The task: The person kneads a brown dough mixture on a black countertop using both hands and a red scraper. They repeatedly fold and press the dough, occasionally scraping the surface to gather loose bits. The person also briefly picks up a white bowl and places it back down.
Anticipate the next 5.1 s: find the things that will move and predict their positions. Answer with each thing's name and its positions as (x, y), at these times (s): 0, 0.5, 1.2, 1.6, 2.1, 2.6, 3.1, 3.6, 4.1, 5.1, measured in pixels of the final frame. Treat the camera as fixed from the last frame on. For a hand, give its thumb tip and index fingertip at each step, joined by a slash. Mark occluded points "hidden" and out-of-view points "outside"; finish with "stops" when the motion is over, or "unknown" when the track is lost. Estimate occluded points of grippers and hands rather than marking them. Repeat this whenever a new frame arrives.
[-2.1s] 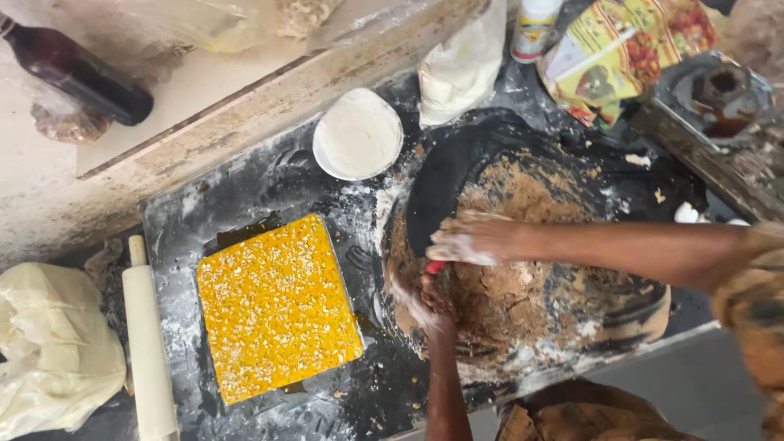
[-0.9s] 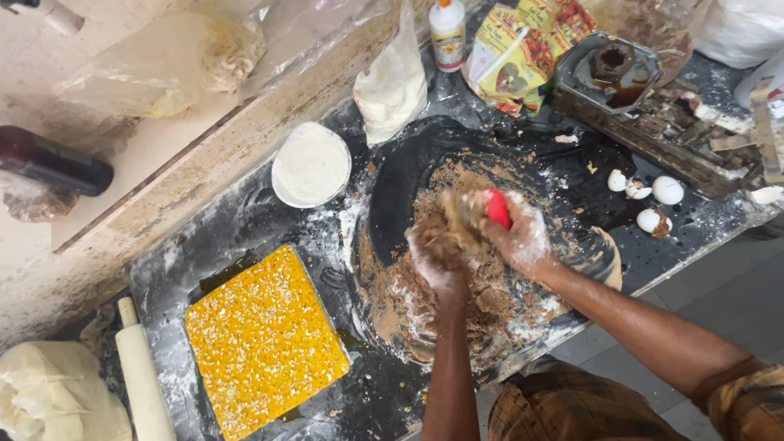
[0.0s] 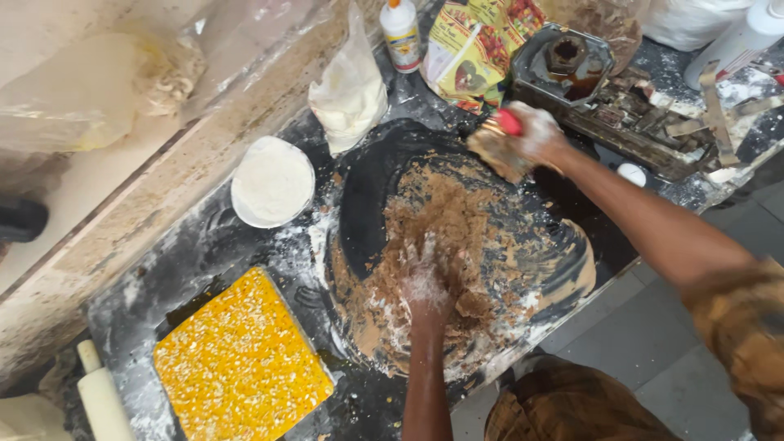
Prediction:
red-handled dough scraper: (500, 145) (492, 156) (456, 248) (440, 245) (433, 240) (535, 208) (574, 214) (541, 256) (496, 300) (435, 248)
brown dough: (439, 245) (437, 247) (436, 266) (430, 263) (435, 260) (435, 259) (433, 255) (434, 261) (438, 258) (429, 270)
left hand: (460, 254)/(435, 238) (421, 256)/(428, 243) (418, 284)/(407, 241) (427, 273)/(406, 253) (452, 269)/(410, 242) (406, 259)/(388, 241) (412, 259)/(387, 239) (410, 263)/(387, 244) (414, 262)/(388, 243) (428, 249)/(401, 223)
right hand: (499, 139)/(499, 109) (480, 155)/(483, 140) (466, 268)/(463, 259) (468, 266)/(466, 251) (433, 235)/(437, 248) (536, 210)/(537, 180) (602, 209)/(600, 186) (542, 259)/(545, 234) (502, 299)/(495, 291) (452, 253)/(449, 221)

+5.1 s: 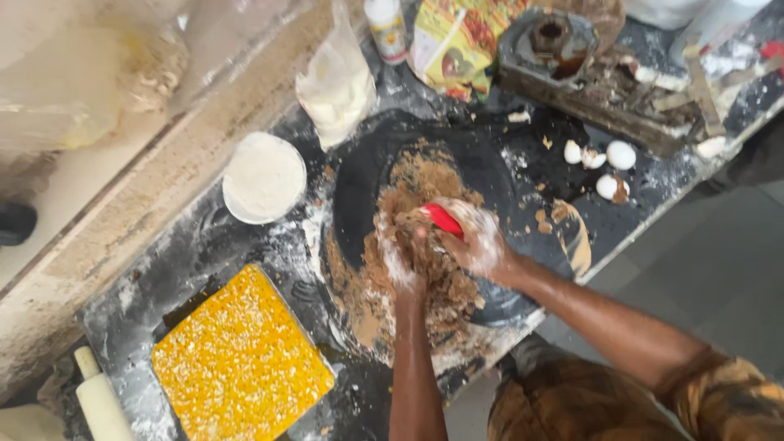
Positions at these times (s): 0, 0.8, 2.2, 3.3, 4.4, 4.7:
red-handled dough scraper: (429, 228) (422, 179) (436, 214) (496, 354) (403, 329) (357, 303)
brown dough: (424, 251) (419, 238) (419, 244) (415, 246) (415, 230) (415, 230)
left hand: (422, 230)/(393, 207) (410, 214)/(402, 195) (410, 231)/(407, 232) (347, 292)/(342, 286) (277, 349)/(291, 353) (274, 359)/(286, 367)
right hand: (446, 232)/(440, 200) (435, 189)/(435, 159) (448, 223)/(451, 210) (508, 381)/(480, 368) (406, 359)/(385, 347) (348, 324)/(340, 302)

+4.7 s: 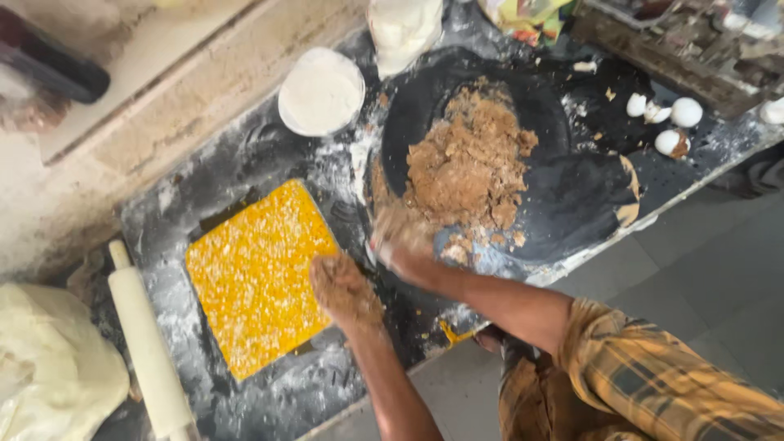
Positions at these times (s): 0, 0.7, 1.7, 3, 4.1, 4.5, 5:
red-handled dough scraper: (397, 233) (397, 150) (450, 179) (507, 35) (573, 92) (574, 60) (569, 66)
brown dough: (469, 163) (467, 149) (463, 160) (485, 151) (493, 133) (489, 139) (490, 149)
left hand: (315, 266)/(326, 274) (313, 273)/(322, 281) (384, 223)/(379, 205) (467, 167)/(458, 161) (491, 172)/(450, 146) (484, 183)/(456, 160) (496, 183)/(474, 143)
right hand: (385, 252)/(381, 229) (386, 173)/(379, 151) (451, 188)/(438, 165) (502, 28)/(501, 16) (576, 92)/(585, 73) (522, 85)/(527, 77) (458, 174)/(445, 172)

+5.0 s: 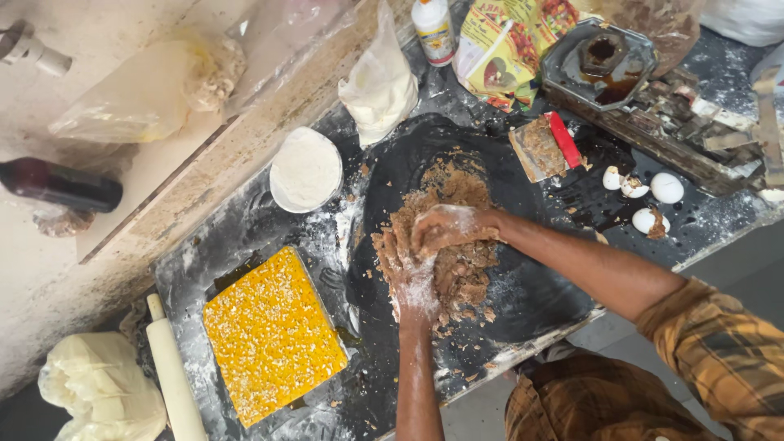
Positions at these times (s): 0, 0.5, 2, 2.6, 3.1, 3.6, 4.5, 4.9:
brown dough: (443, 245) (442, 244) (436, 245) (435, 253) (462, 264) (451, 252) (455, 258) (459, 254)
left hand: (461, 267)/(437, 230) (385, 252)/(413, 241) (386, 261)/(370, 246) (440, 270)/(406, 218) (443, 248)/(424, 230) (427, 237)/(401, 210) (451, 260)/(433, 240) (497, 305)/(474, 258)
right hand: (425, 255)/(416, 248) (420, 247)/(405, 230) (484, 200)/(487, 185) (446, 280)/(413, 205) (468, 251)/(435, 219) (442, 233)/(416, 197) (461, 279)/(434, 226) (489, 310)/(463, 261)

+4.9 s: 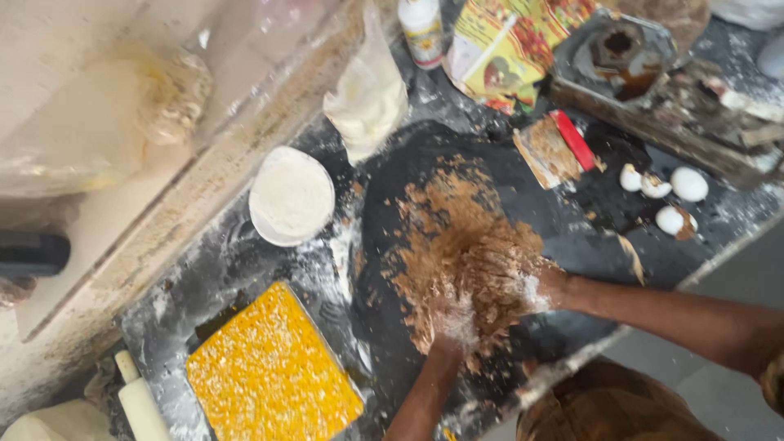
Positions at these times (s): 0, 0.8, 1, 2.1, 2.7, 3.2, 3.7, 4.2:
brown dough: (468, 263) (463, 250) (475, 270) (503, 243) stops
left hand: (518, 316)/(483, 266) (469, 267)/(435, 233) (466, 277)/(448, 253) (369, 276)/(393, 220) (391, 277)/(396, 223) (362, 286)/(367, 223) (376, 264)/(382, 217) (413, 242)/(397, 212)
right hand: (505, 319)/(471, 270) (485, 245)/(460, 214) (500, 273)/(473, 237) (460, 241)/(454, 218) (445, 258)/(438, 235) (451, 278)/(443, 271) (453, 258)/(445, 249) (427, 241)/(425, 210)

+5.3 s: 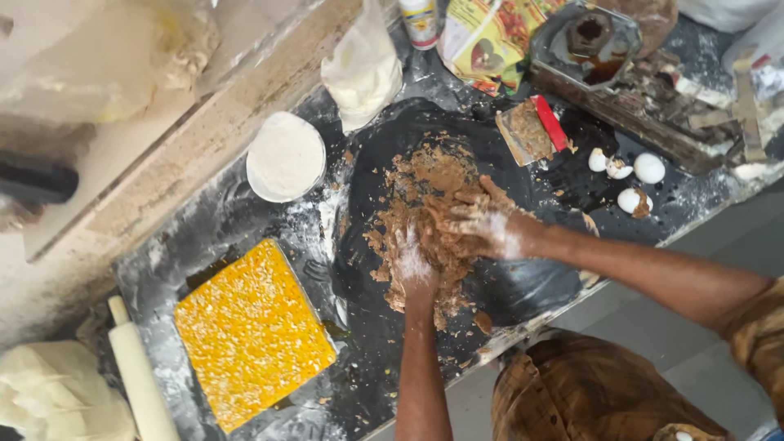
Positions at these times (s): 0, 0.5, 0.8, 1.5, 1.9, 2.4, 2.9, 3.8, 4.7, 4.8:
red-handled dough scraper: (532, 130) (532, 130) (511, 142) (466, 153) (387, 224) (422, 242) (455, 132) (417, 248) (325, 178) (328, 189)
brown dough: (431, 233) (434, 240) (430, 238) (425, 235) (430, 255) (434, 255) (436, 244) (440, 251) (423, 256) (424, 259)
left hand: (428, 235)/(423, 215) (388, 261)/(358, 251) (400, 260)/(381, 238) (400, 272)/(365, 264) (386, 264)/(359, 251) (396, 264)/(395, 241) (411, 258)/(398, 240) (392, 270)/(387, 249) (408, 268)/(387, 248) (407, 269)/(387, 249)
right hand: (467, 246)/(447, 232) (456, 196)/(450, 173) (494, 154)/(510, 125) (458, 151)/(465, 128) (397, 229)/(382, 219) (450, 260)/(420, 261) (458, 121)/(456, 110) (448, 263)/(414, 277) (336, 190)/(325, 193) (342, 197)/(330, 205)

